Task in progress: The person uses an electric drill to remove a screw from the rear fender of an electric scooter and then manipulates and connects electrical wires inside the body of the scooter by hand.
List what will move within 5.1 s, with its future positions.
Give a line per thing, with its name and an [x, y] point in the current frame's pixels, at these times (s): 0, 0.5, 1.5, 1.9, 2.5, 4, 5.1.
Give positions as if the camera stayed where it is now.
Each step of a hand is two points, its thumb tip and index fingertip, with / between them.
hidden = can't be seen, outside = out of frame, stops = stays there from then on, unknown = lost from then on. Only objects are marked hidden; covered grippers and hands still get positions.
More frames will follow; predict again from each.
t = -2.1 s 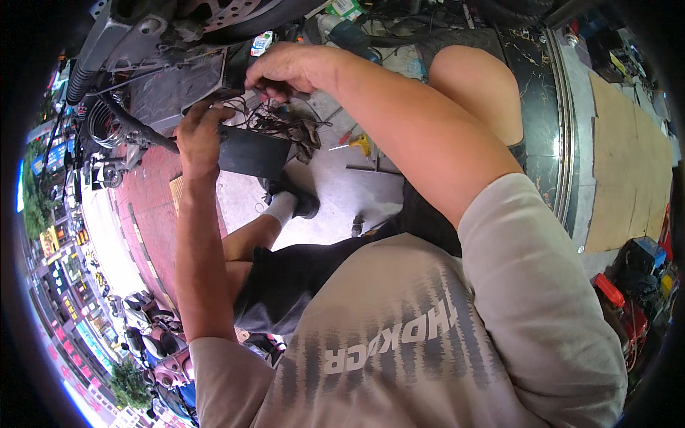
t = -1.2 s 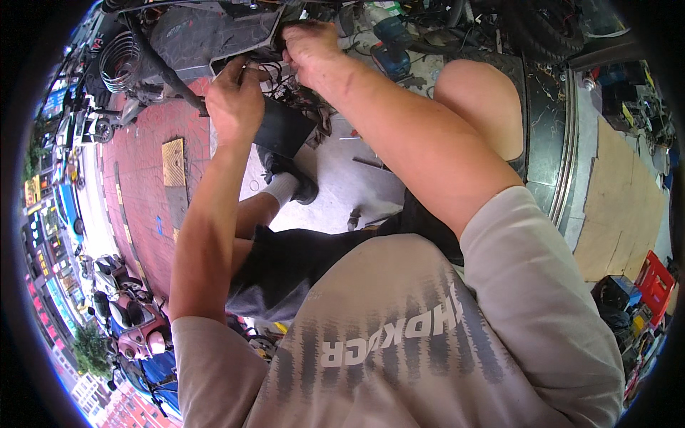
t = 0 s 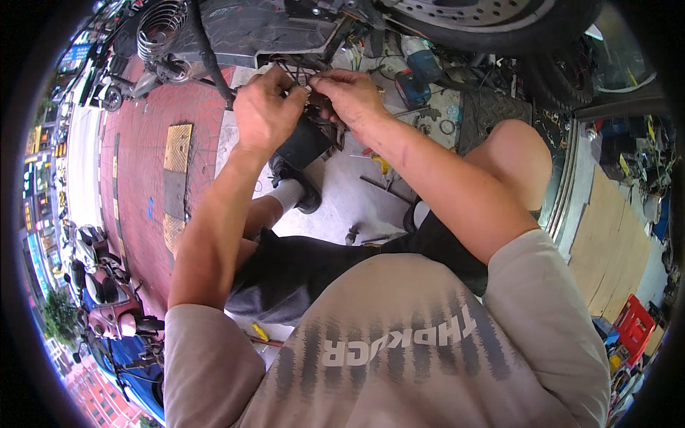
dark wiring harness with connectors: [307, 86] [311, 86] [345, 74] [312, 79] [308, 87] [297, 87] [293, 77]
left hand: [300, 89]/[287, 89] [298, 82]/[298, 77] [332, 103]/[323, 83] [302, 86]/[294, 75] [300, 89]/[293, 81] [286, 88]/[285, 86] [278, 78]/[284, 79]
right hand: [311, 80]/[312, 89] [311, 71]/[320, 74] [341, 54]/[342, 62] [326, 66]/[330, 74] [313, 69]/[313, 75] [303, 61]/[300, 67] [300, 59]/[293, 62]

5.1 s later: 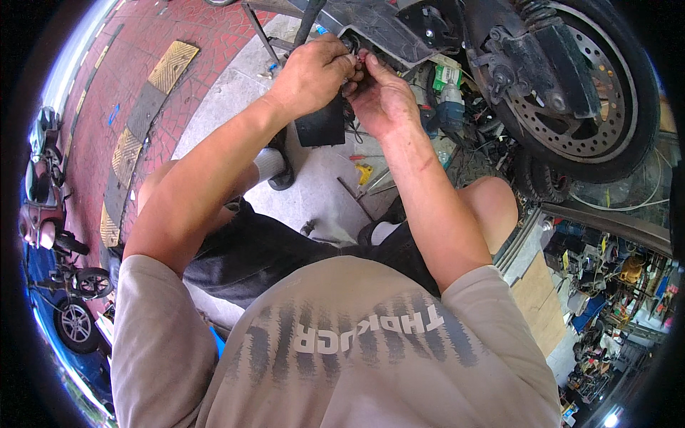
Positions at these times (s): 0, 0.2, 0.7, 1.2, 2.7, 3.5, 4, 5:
black plastic scooter cover: [321, 125] [321, 125] [321, 125] [321, 125] [340, 116] [333, 113] [334, 118] [341, 110]
dark wiring harness with connectors: [356, 66] [357, 67] [355, 65] [351, 68] [349, 48] stops
left hand: [347, 59]/[347, 63] [349, 60]/[347, 64] [352, 60]/[348, 61] [300, 11]/[311, 12] [341, 55]/[326, 45] [344, 60]/[349, 55] [338, 64]/[344, 50] [333, 66]/[339, 48]
right hand: [372, 54]/[365, 53] [371, 55]/[365, 55] [368, 55]/[363, 57] [374, 67]/[364, 67] [357, 55]/[368, 57] [357, 48]/[365, 49] [353, 59]/[354, 40] [370, 51]/[362, 68]

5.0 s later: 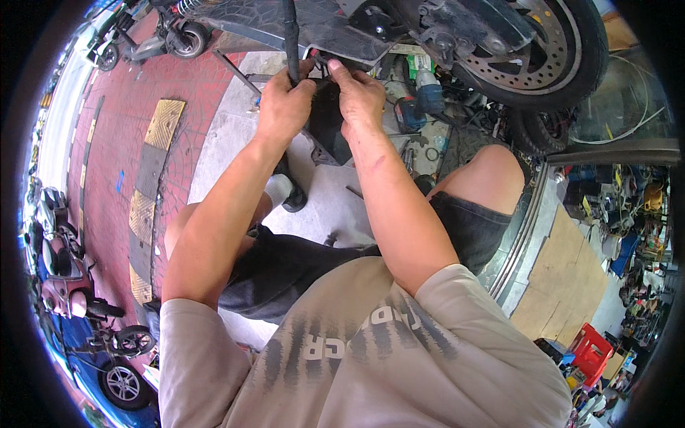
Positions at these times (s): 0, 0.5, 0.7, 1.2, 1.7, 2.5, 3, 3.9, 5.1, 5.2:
black plastic scooter cover: [326, 120] [320, 112] [326, 107] [324, 117] [328, 129] [310, 110] [338, 115] [329, 125] [327, 118] [325, 117]
dark wiring harness with connectors: [320, 66] [318, 63] [325, 66] [317, 62] [313, 60] [300, 79] [310, 66] [321, 66] [347, 76] [347, 76]
left hand: [308, 84]/[308, 67] [316, 81]/[324, 77] [323, 80]/[332, 76] [316, 86]/[316, 82] [315, 85]/[311, 83] [292, 68]/[297, 69] [314, 62]/[289, 68] [310, 52]/[288, 70] [264, 88]/[268, 93] [258, 99]/[261, 106]
right hand: [335, 61]/[334, 78] [333, 57]/[341, 66] [341, 81]/[344, 58] [335, 103]/[328, 63] [325, 103]/[318, 61] [321, 97]/[334, 73] [343, 67]/[327, 68] [326, 79]/[330, 82] [347, 102]/[347, 113] [348, 98]/[347, 112]

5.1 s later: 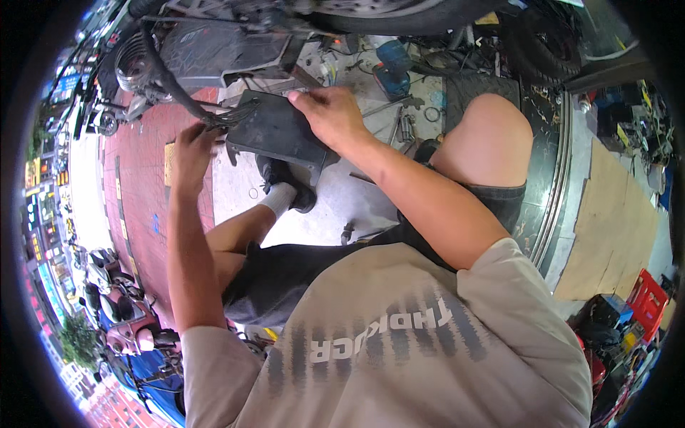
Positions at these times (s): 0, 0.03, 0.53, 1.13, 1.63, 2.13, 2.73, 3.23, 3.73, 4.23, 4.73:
black plastic scooter cover: [276, 128] [273, 129] [267, 187] [285, 178] [285, 181] [283, 180] [280, 182] [282, 178] [274, 186] [249, 145] [249, 145]
dark wiring harness with connectors: [268, 86] [268, 86] [290, 118] [292, 122] [289, 124] [290, 124] [294, 121] [288, 119] [292, 119] [283, 92] [283, 92]
silver controller box with colored wires: hidden hidden [332, 112] [332, 112] [332, 112] [332, 112] [332, 112] [332, 112] [332, 116] [332, 168] [304, 125]
left hand: [209, 127]/[217, 128] [206, 141]/[214, 144] [287, 142]/[282, 140] [279, 158]/[277, 154] [281, 158]/[279, 152] [273, 157]/[276, 151] [272, 157]/[276, 152] [274, 158]/[277, 151] [282, 146]/[282, 139] [316, 87]/[329, 90] [330, 106]/[337, 113]
right hand: [283, 106]/[297, 114] [282, 102]/[294, 113] [273, 189]/[268, 174] [318, 125]/[317, 108] [307, 129]/[306, 132] [336, 127]/[335, 136] [360, 130]/[363, 132] [359, 118]/[359, 123] [329, 89]/[328, 90] [316, 100]/[321, 98] [346, 39]/[360, 31]

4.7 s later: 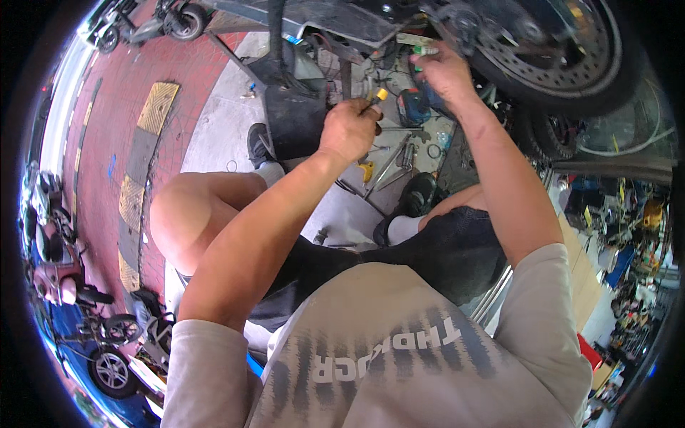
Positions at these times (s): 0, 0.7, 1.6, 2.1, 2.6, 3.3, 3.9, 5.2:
black plastic scooter cover: [291, 118] [291, 118] [291, 118] [291, 118] [291, 118] [354, 133] [329, 119] [371, 106]
dark wiring harness with connectors: [332, 80] [332, 80] [332, 80] [332, 80] [332, 80] [373, 107] [365, 99] [365, 99]
silver controller box with colored wires: [370, 116] [376, 106] [397, 117] [387, 128] [407, 136] [424, 143] [494, 145] [532, 192]
power cable with yellow plug: [421, 49] [395, 97] [389, 85] [384, 90] [401, 85] [427, 89] stops
left hand: [376, 109]/[374, 118] [378, 107]/[387, 114] [382, 99]/[393, 116] [380, 100]/[386, 114] [394, 99]/[396, 105] [362, 75]/[369, 78] [307, 92]/[312, 77] [404, 198]/[402, 185]
right hand: [414, 58]/[425, 56] [396, 84]/[394, 91] [387, 75]/[386, 85] [382, 78]/[382, 91] [397, 157]/[406, 134] [402, 158]/[398, 136] [476, 114]/[437, 107] [466, 143]/[445, 122]

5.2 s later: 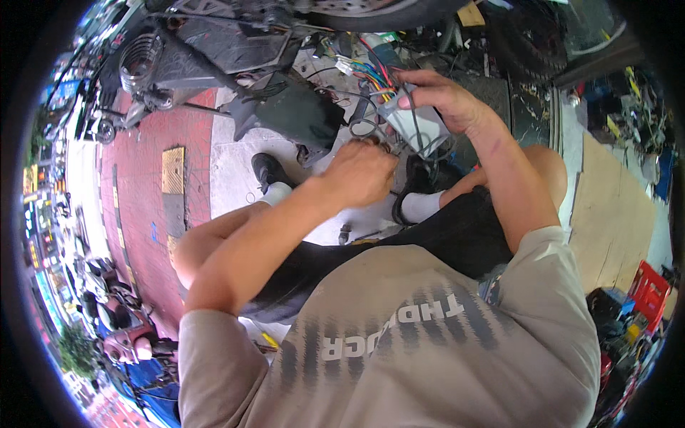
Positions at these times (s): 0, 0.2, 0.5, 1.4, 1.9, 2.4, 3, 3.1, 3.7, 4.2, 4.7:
black plastic scooter cover: [296, 113] [283, 106] [258, 133] [311, 133] [295, 153] [266, 161] stops
dark wiring harness with connectors: [334, 94] [338, 113] [311, 130] [334, 116] [319, 132] [320, 120] [315, 130] [314, 127] [309, 121] [309, 122] [315, 124]
silver controller box with colored wires: [415, 123] [418, 126] [407, 135] [386, 124] [385, 125] [379, 127] [386, 130] [386, 130] [387, 129] [393, 128] [379, 128]
left hand: [385, 175]/[381, 163] [346, 152]/[344, 145] [322, 182]/[315, 176] [325, 97]/[308, 92] [300, 113]/[292, 106] [313, 111]/[305, 112] [308, 121]/[303, 118] [308, 119]/[303, 117] [291, 101]/[296, 98] [284, 92]/[296, 95] [307, 100]/[311, 105]
right hand: [400, 100]/[378, 90] [396, 119]/[383, 100] [386, 129]/[385, 120] [372, 134]/[368, 128] [374, 135]/[367, 127] [363, 126]/[367, 123] [374, 120]/[373, 117] [376, 119]/[373, 116] [378, 106]/[377, 112] [383, 90]/[380, 101] [360, 105]/[364, 113]

